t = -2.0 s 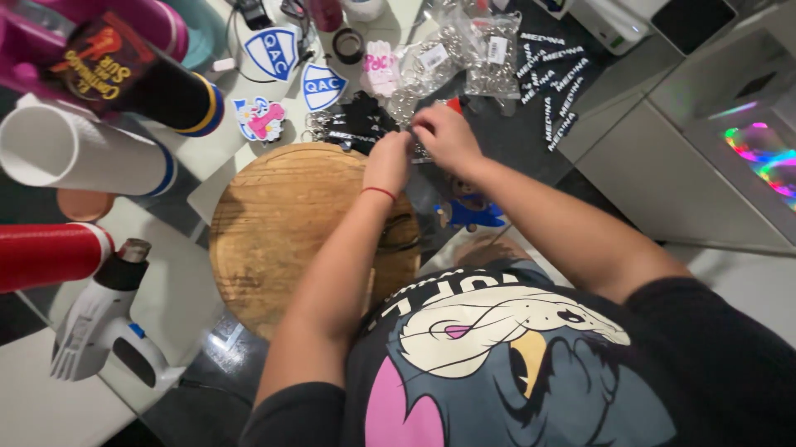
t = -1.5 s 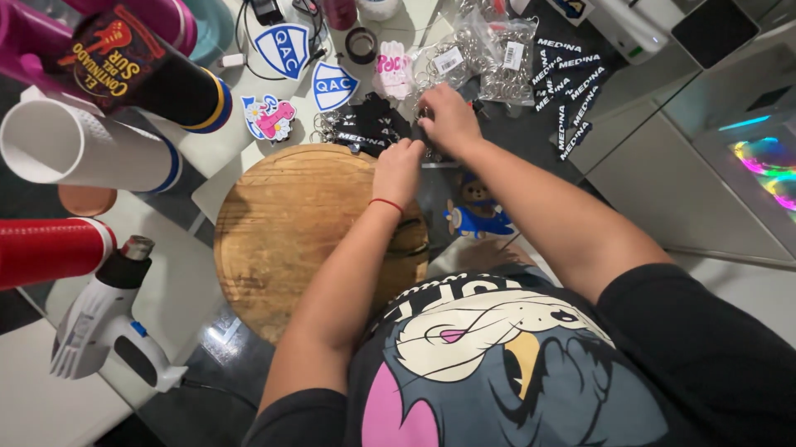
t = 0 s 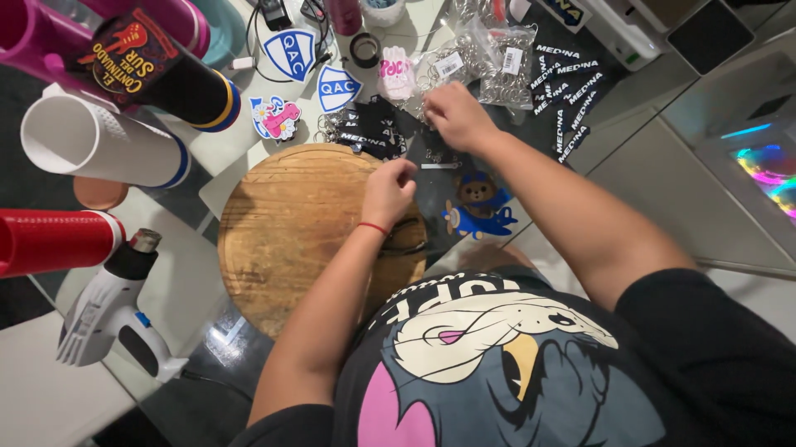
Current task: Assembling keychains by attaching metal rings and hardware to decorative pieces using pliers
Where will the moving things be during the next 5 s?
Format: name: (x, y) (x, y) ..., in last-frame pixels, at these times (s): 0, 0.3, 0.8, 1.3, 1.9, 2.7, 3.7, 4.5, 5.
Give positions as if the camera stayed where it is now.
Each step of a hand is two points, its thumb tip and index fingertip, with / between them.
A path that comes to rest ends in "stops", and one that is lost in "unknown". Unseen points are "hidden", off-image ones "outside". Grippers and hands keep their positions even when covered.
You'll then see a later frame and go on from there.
metal key ring with clasp: (429, 118) (442, 116) (487, 157) (476, 169) (458, 191) (459, 222) (445, 216) (378, 222) (383, 221)
left hand: (412, 182)/(416, 169) (408, 176)/(411, 163) (413, 208)/(409, 193) (421, 209)/(414, 196) (424, 213)/(410, 198) (428, 225)/(403, 198) (411, 218)/(382, 189) (372, 208)/(355, 181) (372, 213)/(355, 184)
right hand: (428, 113)/(431, 115) (451, 107)/(451, 116) (478, 162)/(482, 154) (480, 169)/(494, 161) (458, 196)/(484, 186) (431, 226)/(475, 221) (431, 213)/(464, 200) (511, 151)/(516, 143) (518, 158)/(523, 130)

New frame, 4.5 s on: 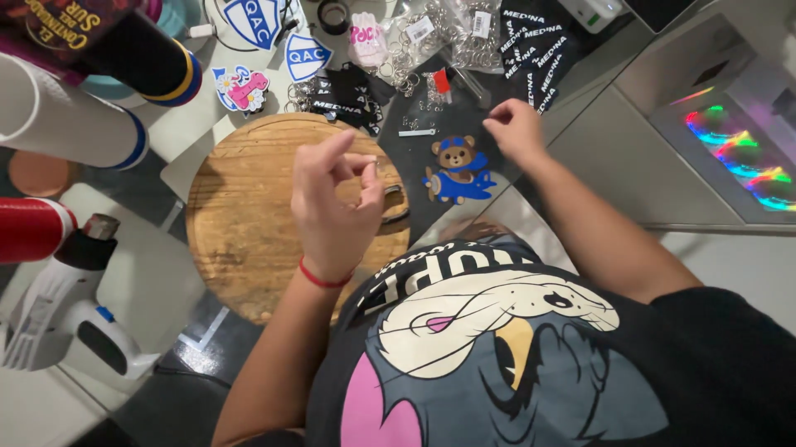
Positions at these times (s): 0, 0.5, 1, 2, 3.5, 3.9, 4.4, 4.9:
black MEDINA tag: (546, 101) (546, 101) (527, 112) (403, 125) (362, 163) hidden hidden hidden
metal key ring with clasp: (371, 171) (374, 172) (377, 172) hidden (366, 197) (367, 197) hidden hidden
left hand: (362, 160)/(345, 124) (361, 167)/(345, 130) (358, 169)/(336, 133) (374, 160)/(340, 118) (385, 159)/(346, 120) (385, 162)/(349, 119) (350, 172)/(298, 128) (315, 181)/(234, 142)
right hand: (486, 122)/(491, 114) (493, 128)/(497, 99) (512, 124)/(533, 108) (444, 124)/(446, 116) (434, 143)/(458, 136) (429, 138)/(450, 133) (381, 188)/(384, 180) (383, 222)/(378, 213)

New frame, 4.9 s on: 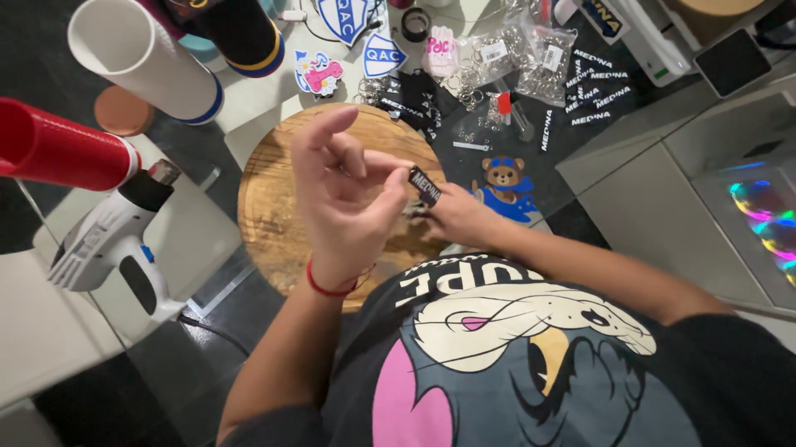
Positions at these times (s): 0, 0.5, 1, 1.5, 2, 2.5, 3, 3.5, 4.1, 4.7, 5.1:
needle-nose pliers: (420, 211) (538, 168) (519, 169) (521, 171) (512, 184) (503, 196) (504, 196) (518, 197) (515, 204) (547, 139) (419, 206)
black MEDINA tag: (424, 186) (431, 186) (437, 196) (441, 203) (435, 198) (435, 199) (435, 199) (451, 204) (463, 211) (429, 167) (415, 165)
left hand: (403, 167)/(353, 116) (418, 177)/(371, 123) (426, 184)/(386, 136) (425, 186)/(381, 136) (421, 181)/(361, 144) (409, 186)/(331, 165) (422, 185)/(335, 146) (443, 195)/(443, 172) (431, 190)/(443, 198) (390, 151)/(402, 150) (386, 144)/(389, 141)
right hand: (423, 226)/(419, 217) (536, 188)/(568, 177) (524, 195)/(553, 173) (519, 191)/(551, 174) (515, 202)/(542, 208) (512, 226)/(523, 217) (515, 226)/(524, 214) (520, 211)/(542, 210) (516, 219)/(537, 220) (552, 161)/(548, 172) (415, 220)/(430, 207)

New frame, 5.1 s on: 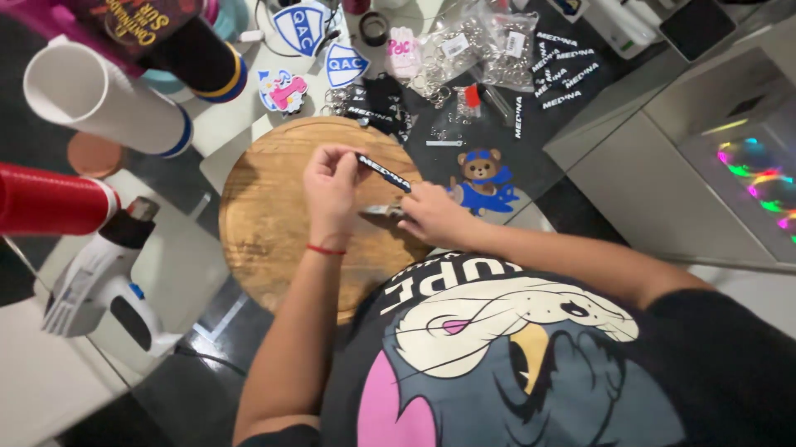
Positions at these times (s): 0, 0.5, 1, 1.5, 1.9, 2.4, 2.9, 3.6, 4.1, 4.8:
black MEDINA tag: (384, 173) (434, 169) (389, 126) (374, 114) stops
black MEDINA tag: (519, 117) (519, 117) (519, 117) (519, 117) (519, 117) (513, 126) (499, 122) (474, 152) (480, 172) (484, 172)
left hand: (354, 155)/(356, 152) (403, 164)/(405, 157) (374, 113)/(371, 110) (437, 141)/(433, 134) (431, 129)/(427, 126) (423, 146)/(427, 139) (431, 137)/(426, 120) (446, 155)/(426, 132) (446, 163)/(437, 151) (454, 163)/(462, 162)
right hand: (398, 224)/(411, 210) (436, 174)/(431, 169) (480, 172)/(478, 169) (512, 171)/(511, 168) (517, 137)/(533, 136) (517, 139)/(526, 137) (507, 122)/(519, 100) (478, 154)/(465, 154) (471, 172)/(460, 157) (477, 178)/(460, 160)

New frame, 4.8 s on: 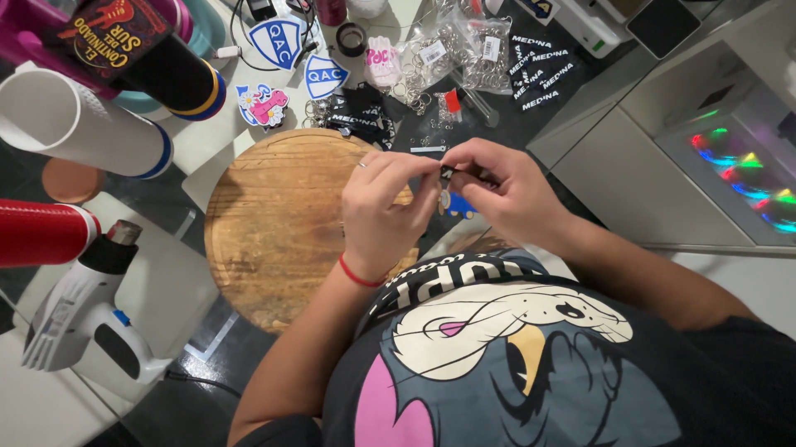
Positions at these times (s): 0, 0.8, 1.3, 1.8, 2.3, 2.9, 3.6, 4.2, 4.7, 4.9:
black MEDINA tag: (463, 175) (445, 178) (447, 193) (416, 175) (376, 195) (362, 186) (359, 197) (404, 183) hidden hidden
metal key ring with clasp: hidden hidden hidden hidden hidden hidden (425, 104) (448, 119) (451, 163) (450, 165)
left hand: (434, 167)/(441, 166) (429, 171)/(433, 175) (418, 173)/(421, 173) (401, 171)/(403, 169) (366, 194)/(371, 199) (355, 189)/(359, 190) (351, 193)/(355, 196) (397, 179)/(400, 179) (416, 182)/(421, 182) (415, 180)/(420, 182)
right hand: (458, 181)/(441, 164) (449, 184)/(434, 177) (442, 183)/(429, 172) (432, 151)/(418, 162) (529, 127)/(529, 105) (504, 144)/(500, 117) (422, 111)/(430, 108) (439, 143)/(455, 119) (442, 179)/(468, 153) (438, 175)/(467, 156)

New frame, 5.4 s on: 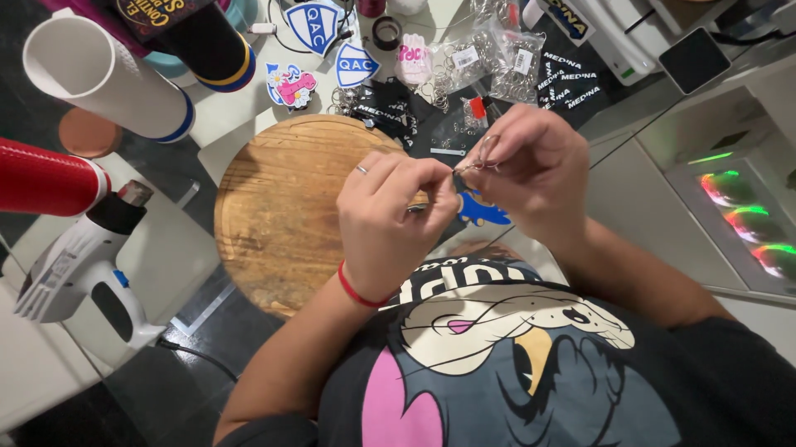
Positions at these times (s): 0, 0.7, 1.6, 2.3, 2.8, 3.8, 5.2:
needle-nose pliers: (418, 207) hidden (506, 179) (500, 188) (506, 189) (492, 209) (403, 211)
metal key ring with clasp: (478, 164) (427, 174) (411, 186) (420, 211) (427, 218) (429, 207) hidden
left hand: (434, 169)/(447, 175) (415, 175)/(419, 177) (402, 184)/(401, 189) (411, 196)/(419, 204) (417, 206)/(419, 210) (402, 194)/(415, 212) (420, 154)/(418, 121)
right hand: (462, 171)/(496, 162) (402, 220)/(409, 208) (502, 200)/(533, 188) (504, 200)/(537, 193) (505, 199)/(542, 191) (499, 218)/(524, 233) (442, 147)/(454, 113)

